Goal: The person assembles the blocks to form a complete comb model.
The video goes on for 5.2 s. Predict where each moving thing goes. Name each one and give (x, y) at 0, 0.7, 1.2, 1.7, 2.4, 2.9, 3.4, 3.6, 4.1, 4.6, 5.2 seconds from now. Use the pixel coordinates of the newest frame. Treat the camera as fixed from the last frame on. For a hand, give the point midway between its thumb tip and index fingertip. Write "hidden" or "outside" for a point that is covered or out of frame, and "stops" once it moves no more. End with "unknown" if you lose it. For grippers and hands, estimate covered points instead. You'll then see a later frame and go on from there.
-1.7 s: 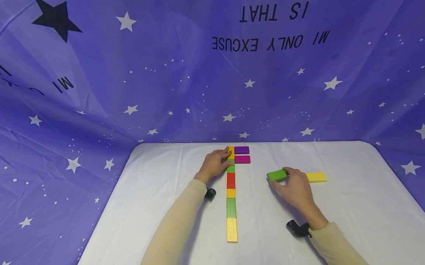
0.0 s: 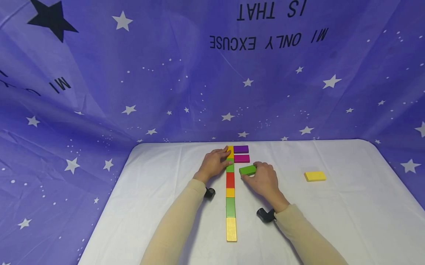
right hand: (248, 171) (245, 169) (245, 170) (245, 170) (254, 165) (274, 164) (296, 166) (303, 167) (317, 172) (317, 176) (318, 176)

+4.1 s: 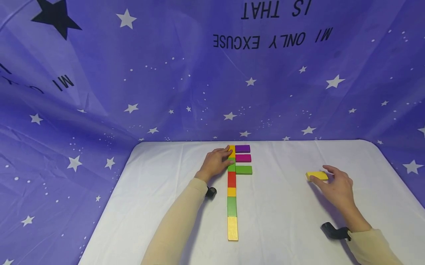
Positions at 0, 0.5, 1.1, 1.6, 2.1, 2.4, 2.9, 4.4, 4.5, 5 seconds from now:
yellow rectangular block: (317, 176) (317, 175) (317, 175) (315, 174) (307, 174) (300, 174) (284, 177) (251, 183) stops
right hand: (319, 173) (319, 176) (319, 177) (315, 175) (306, 174) (299, 175) (284, 178) (250, 185) stops

